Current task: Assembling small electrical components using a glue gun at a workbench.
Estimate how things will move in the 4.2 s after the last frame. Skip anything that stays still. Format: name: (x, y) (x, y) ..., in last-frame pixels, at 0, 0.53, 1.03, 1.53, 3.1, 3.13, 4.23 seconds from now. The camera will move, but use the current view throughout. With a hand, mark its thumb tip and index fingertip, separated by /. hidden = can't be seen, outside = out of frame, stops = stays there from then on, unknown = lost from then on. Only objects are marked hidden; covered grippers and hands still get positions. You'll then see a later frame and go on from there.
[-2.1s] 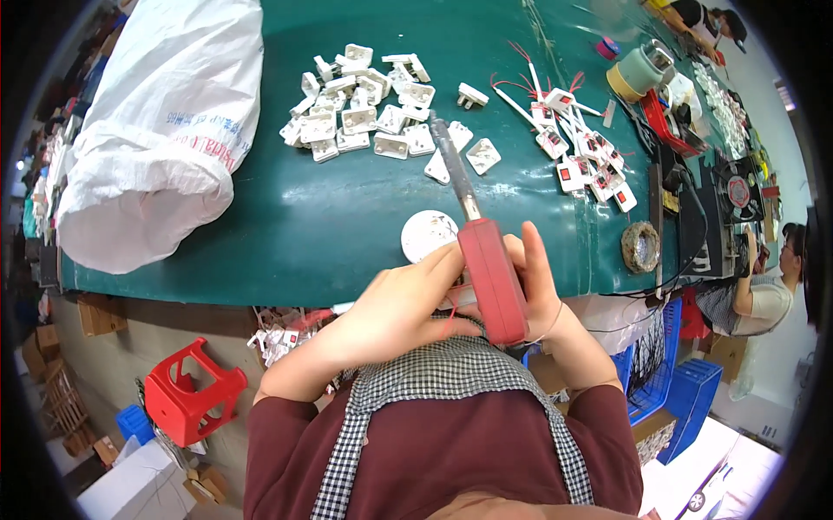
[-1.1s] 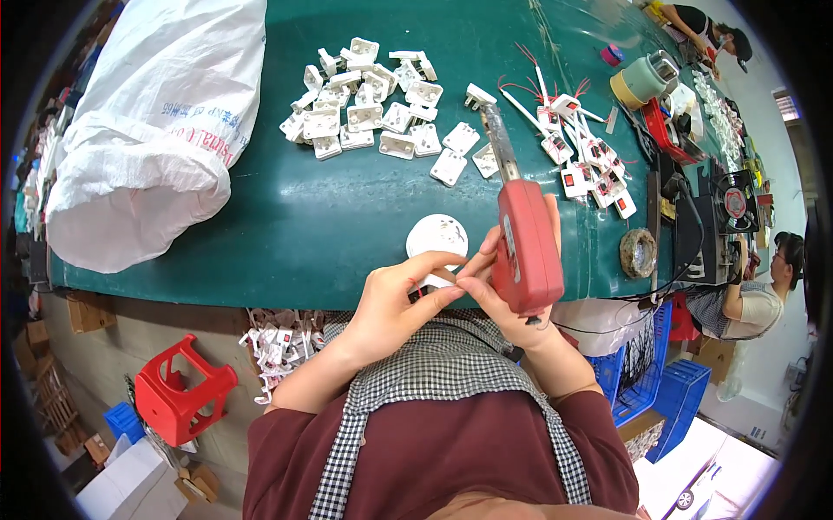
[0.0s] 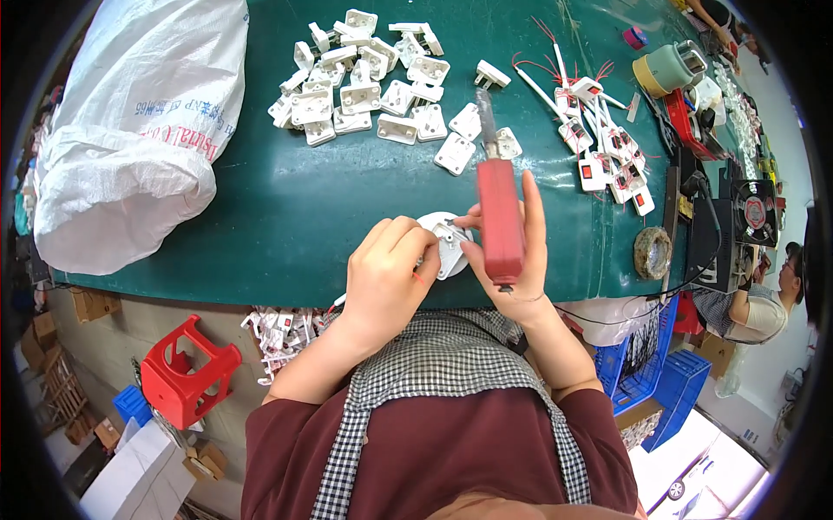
red soldering gun: (500, 214) (581, 346) (556, 341) (550, 347) (542, 347) (544, 346) (667, 302)
right hand: (470, 244)/(526, 173) (534, 372)/(549, 315) (516, 364)/(538, 311) (508, 368)/(539, 312) (505, 367)/(533, 313) (508, 364)/(535, 313) (616, 325)/(652, 272)

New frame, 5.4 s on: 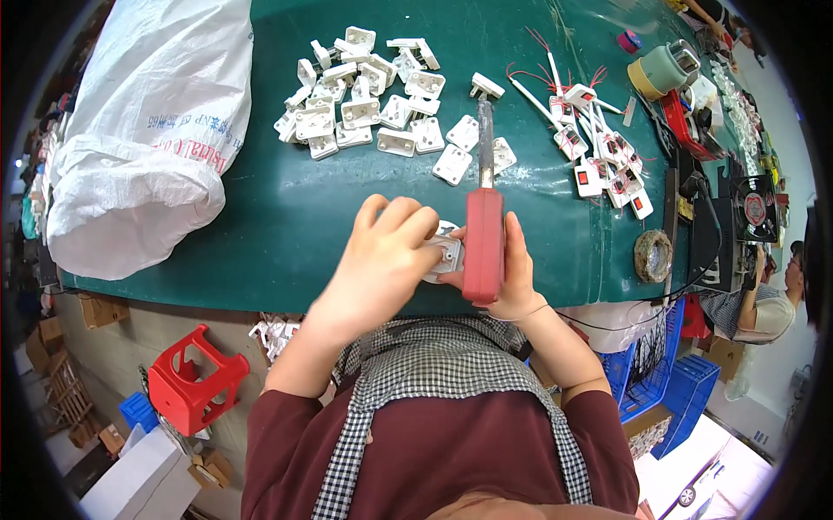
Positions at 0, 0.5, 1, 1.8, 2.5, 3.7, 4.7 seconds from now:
red soldering gun: (483, 238) (490, 233) (549, 273) (568, 364) (555, 373) (557, 369) (608, 346)
left hand: (422, 259)/(430, 249) (427, 271)/(436, 260) (433, 264)/(427, 258) stops
right hand: (444, 274)/(509, 209) (447, 272)/(511, 203) (487, 303)/(540, 225) (527, 388)/(539, 347) (516, 397)/(542, 341) (516, 396)/(543, 340) (574, 382)/(582, 326)

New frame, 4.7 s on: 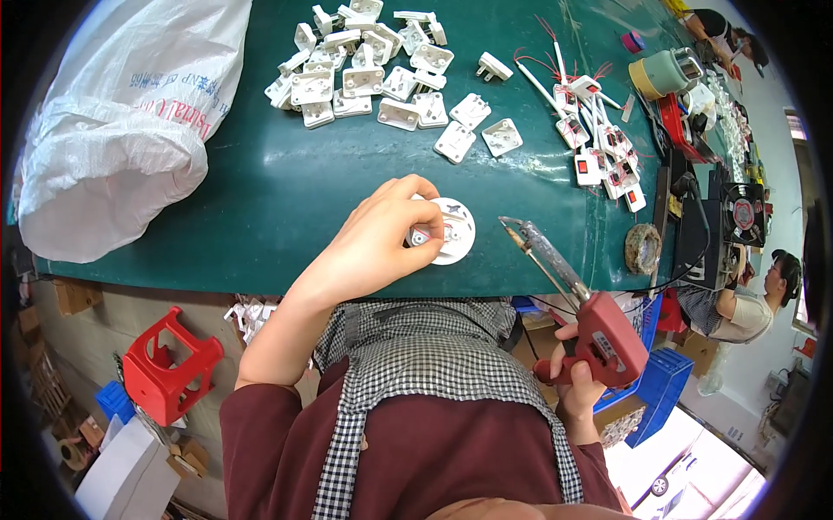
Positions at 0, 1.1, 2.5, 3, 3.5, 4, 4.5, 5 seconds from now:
red soldering gun: (607, 334) (579, 167) (653, 238) (661, 268) (632, 268) (550, 247) (515, 240) (546, 237)
white plug base: (501, 136) (503, 234) (432, 224) (445, 229) stops
white switch unit with stem and red wires: (587, 169) hidden (630, 232) (633, 254) (581, 274) (436, 279) (419, 287) (410, 283)
left hand: (436, 247)/(430, 235) (342, 312)/(347, 286) (414, 246)/(458, 224) (437, 238)/(468, 218) (468, 299)/(478, 241) (431, 259)/(457, 230) (452, 298)/(438, 270) (445, 294)/(431, 264)
right hand: (575, 369)/(579, 314) (518, 217)/(578, 119) (615, 234)/(681, 232) (617, 260)/(688, 261) (563, 287)/(661, 244) (484, 292)/(576, 199) (463, 277)/(531, 191) (465, 290)/(541, 183)

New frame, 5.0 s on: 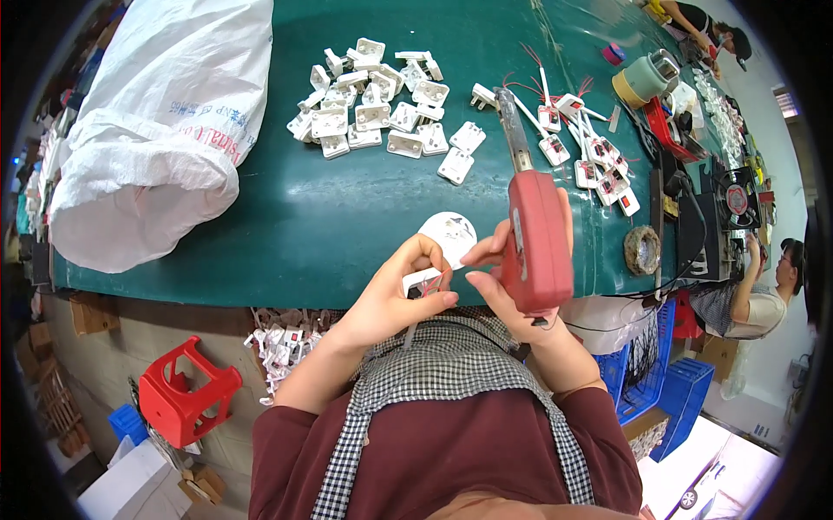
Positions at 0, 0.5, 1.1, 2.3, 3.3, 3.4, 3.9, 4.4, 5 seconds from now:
red soldering gun: (538, 234) (488, 250) (493, 212) (560, 329) (576, 341) (596, 333) (487, 193) (497, 238) (499, 233)
white switch unit with stem and red wires: (420, 283) (414, 292) (417, 254) (426, 260) (427, 258) (429, 257) (418, 251) (420, 253) (423, 257)
left hand: (454, 295)/(439, 269) (445, 298)/(443, 290) (431, 244)/(429, 237) (436, 241)/(433, 237) (435, 241)/(432, 237) (437, 241)/(434, 238) (431, 245)/(429, 237) (433, 248)/(439, 231) (438, 246)/(440, 239)
right hand: (470, 287)/(529, 189) (461, 290)/(512, 192) (464, 247)/(518, 176) (517, 357)/(531, 309) (523, 355)/(538, 319) (548, 349)/(559, 311) (461, 254)/(479, 155) (448, 267)/(511, 206) (446, 271)/(515, 202)

